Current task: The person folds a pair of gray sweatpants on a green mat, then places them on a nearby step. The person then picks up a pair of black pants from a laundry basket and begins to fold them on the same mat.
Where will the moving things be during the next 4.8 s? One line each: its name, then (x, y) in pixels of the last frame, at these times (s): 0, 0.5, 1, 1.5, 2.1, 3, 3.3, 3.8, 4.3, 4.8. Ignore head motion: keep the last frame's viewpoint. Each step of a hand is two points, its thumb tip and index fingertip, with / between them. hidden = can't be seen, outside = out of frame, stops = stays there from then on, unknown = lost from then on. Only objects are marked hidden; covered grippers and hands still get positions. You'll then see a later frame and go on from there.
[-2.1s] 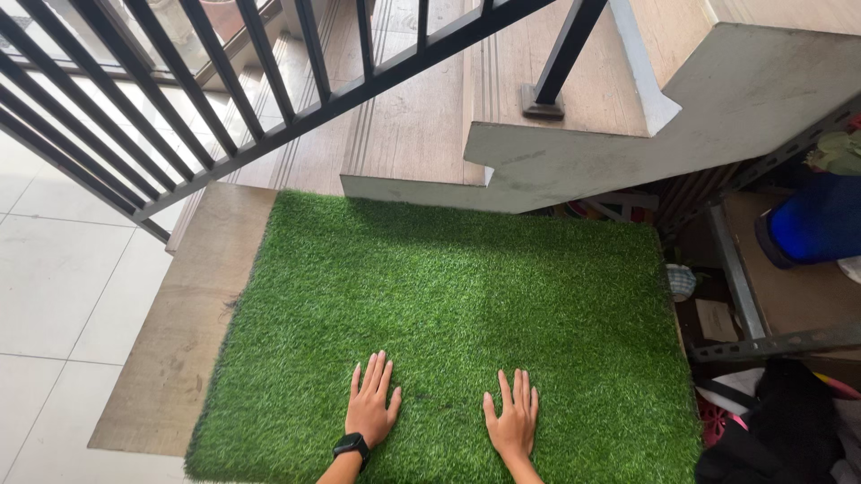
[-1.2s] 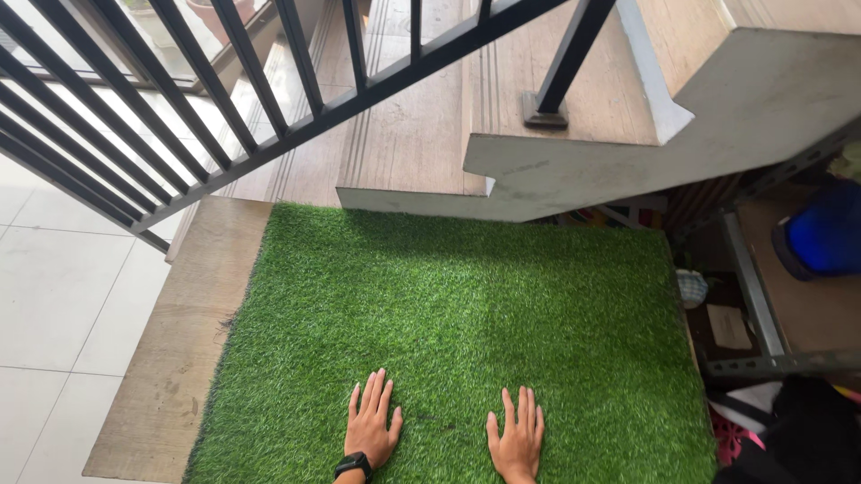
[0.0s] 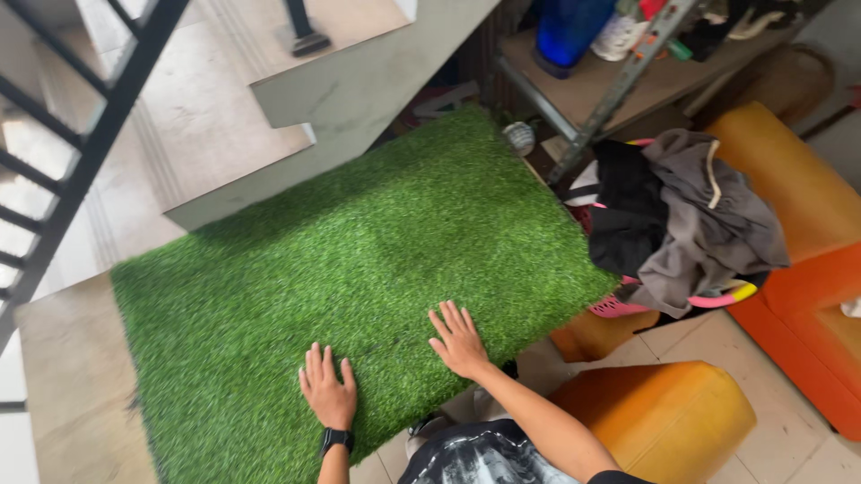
gray sweatpants: (710, 222) (710, 222) (710, 222) (710, 222) (710, 222) (730, 238) (728, 244) (729, 227) (708, 210) (675, 233)
left hand: (344, 361)/(327, 347) (343, 352)/(324, 343) (455, 296)/(449, 281) (547, 288)/(546, 277) (549, 280)/(541, 281) (548, 272)/(542, 278) (551, 268)/(545, 274) (548, 273)/(547, 272) (630, 262)/(614, 205) (597, 261)/(582, 247)
right hand: (431, 339)/(431, 310) (448, 355)/(441, 335) (492, 319)/(484, 315) (595, 303)/(586, 291) (696, 188)/(718, 171) (706, 197)/(709, 196) (712, 204)/(712, 203) (726, 224)/(720, 220) (664, 235)/(663, 223) (617, 247)/(613, 233)

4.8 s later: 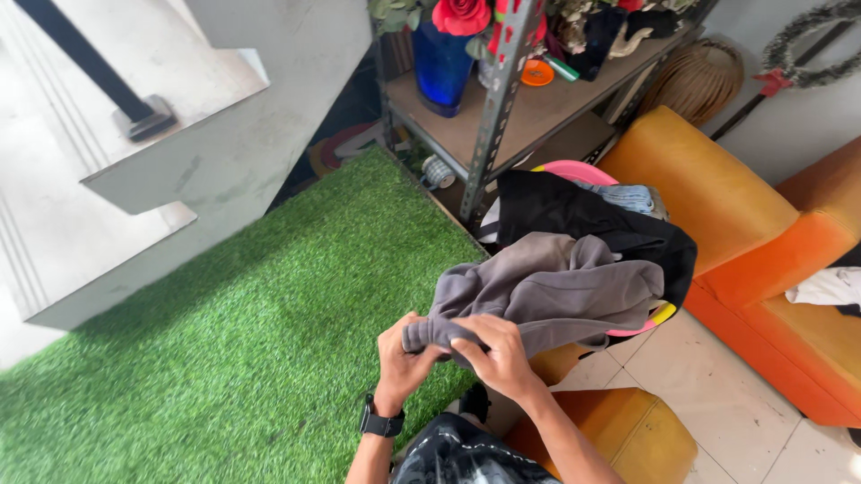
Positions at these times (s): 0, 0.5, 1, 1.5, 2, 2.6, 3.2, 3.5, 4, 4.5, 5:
gray sweatpants: (538, 293) (404, 384) (332, 449) outside outside outside outside (245, 468) (281, 433) (246, 437) (150, 447)
left hand: (450, 342)/(435, 327) (290, 375)/(309, 370) outside outside outside outside outside outside outside outside outside
right hand: (450, 340)/(451, 320) (401, 397)/(413, 325) (375, 433)/(358, 393) (319, 453)/(307, 444) (385, 393)/(378, 389) (359, 377)/(355, 373) (407, 339)/(393, 316) (378, 296)/(383, 270) (381, 306)/(397, 293) (401, 269)/(402, 269) (353, 216)/(357, 219)

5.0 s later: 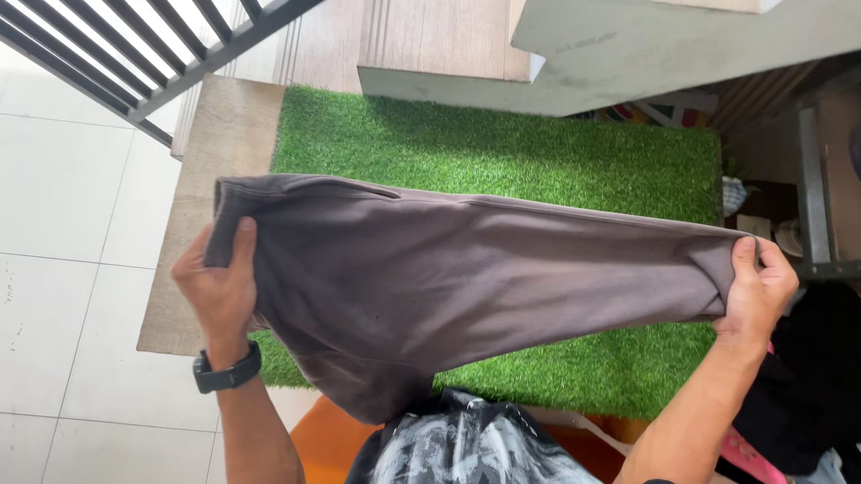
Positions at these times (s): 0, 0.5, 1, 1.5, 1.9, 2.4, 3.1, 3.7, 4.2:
gray sweatpants: (430, 282) (413, 256) (421, 253) (417, 230) (427, 230) (424, 240) (450, 237) (449, 244) (444, 247)
left hand: (247, 223)/(247, 230) (309, 193)/(298, 194) (305, 191)/(296, 186) (286, 164)/(272, 167) (318, 187)/(285, 174) (516, 258)/(519, 238) (511, 253)/(517, 242) (530, 280)/(529, 271) (531, 285)/(528, 269)
right hand: (743, 238)/(735, 240) (622, 213)/(626, 212) (612, 220)/(618, 218) (610, 185)/(615, 182) (618, 219)/(637, 207) (623, 277)/(654, 278) (729, 259)/(731, 240) (715, 293)/(735, 270) (714, 235)/(729, 236)

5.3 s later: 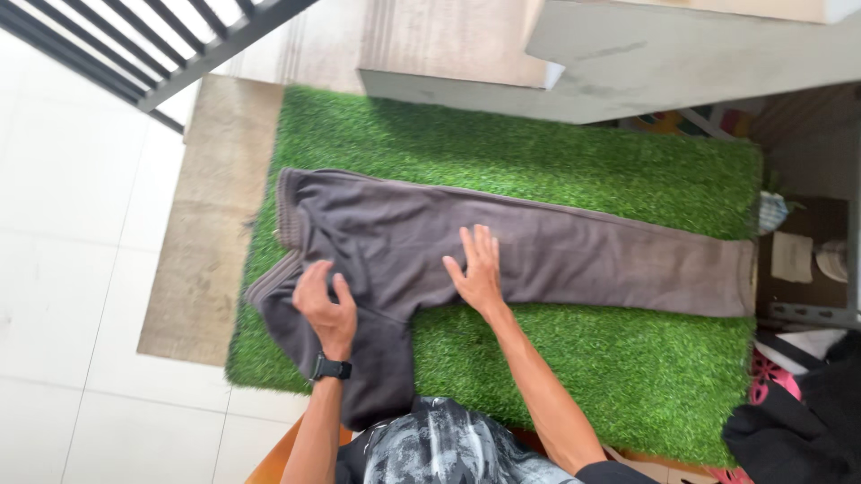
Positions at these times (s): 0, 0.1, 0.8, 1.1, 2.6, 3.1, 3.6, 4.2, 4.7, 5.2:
gray sweatpants: (430, 255) (412, 258) (406, 262) (410, 263) (420, 265) (421, 278) (402, 262) (408, 267) (403, 267) (392, 259)
left hand: (339, 277)/(327, 263) (296, 287)/(268, 279) (242, 329)/(232, 326) (230, 318)/(245, 318) (258, 316)/(261, 314) (262, 314)/(273, 336) (226, 321)/(240, 313) (251, 333)/(232, 330) (265, 358)/(264, 344) (301, 362)/(275, 327)
right hand: (446, 259)/(464, 229) (411, 265)/(425, 230) (352, 291)/(366, 248) (346, 258)/(366, 242) (310, 207)/(304, 195) (293, 194)/(306, 187) (298, 175)/(296, 154) (401, 293)/(424, 262) (416, 306)/(442, 271) (372, 339)/(377, 320)

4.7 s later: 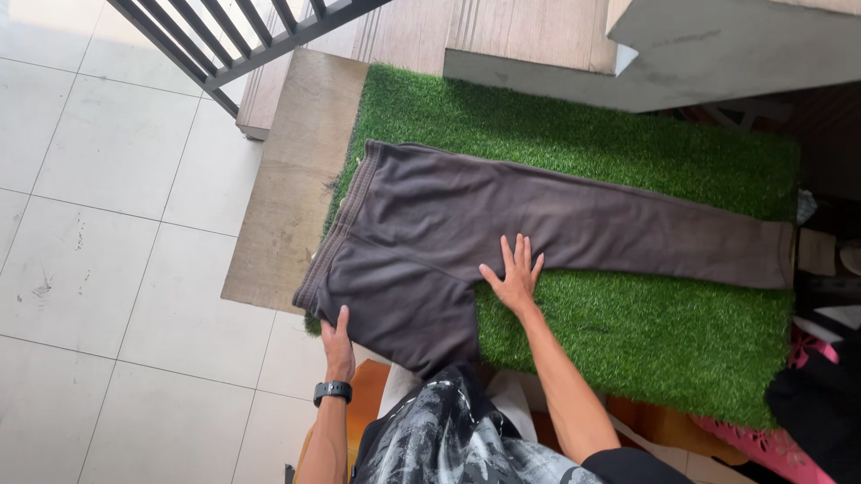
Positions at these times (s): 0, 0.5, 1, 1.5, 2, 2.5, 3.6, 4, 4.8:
gray sweatpants: (464, 235) (466, 234) (455, 259) (466, 271) (466, 275) (467, 264) (464, 263) (467, 284) (471, 276)
left hand: (344, 309)/(335, 299) (393, 305)/(364, 273) (393, 287)/(373, 263) (378, 282)/(367, 274) (361, 278)/(352, 276) (342, 258)/(335, 242) (294, 233)/(292, 235) (280, 263)/(286, 254) (277, 286)/(270, 276)
right hand: (481, 269)/(506, 237) (461, 284)/(464, 269) (388, 354)/(397, 340) (457, 373)/(472, 376) (506, 364)/(511, 358) (532, 367)/(531, 358) (493, 430)/(497, 425) (591, 450)/(591, 433) (616, 419)/(628, 400)

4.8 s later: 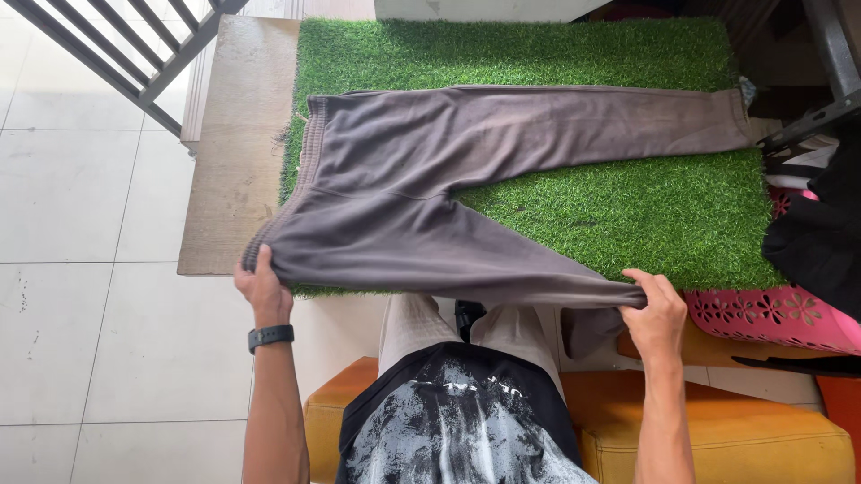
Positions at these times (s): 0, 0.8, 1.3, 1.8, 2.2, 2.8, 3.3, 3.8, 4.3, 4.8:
gray sweatpants: (451, 188) (483, 138) (494, 134) (494, 141) (494, 140) (499, 140) (500, 121) (494, 127) (494, 122) (503, 122)
left hand: (264, 245)/(255, 241) (304, 211)/(274, 180) (317, 158)/(303, 154) (334, 104)/(321, 95) (325, 94)/(305, 82) (346, 140)/(348, 125) (315, 112)/(318, 116) (337, 112)/(332, 103) (352, 126)/(352, 109) (352, 121)/(349, 112)
right hand: (620, 294)/(626, 268) (686, 207)/(694, 194) (621, 156)/(626, 151) (590, 166)/(591, 170) (599, 166)/(603, 164) (626, 157)/(632, 158) (690, 132)/(676, 144) (635, 124)/(634, 137) (544, 102)/(547, 96) (459, 140)/(462, 131)

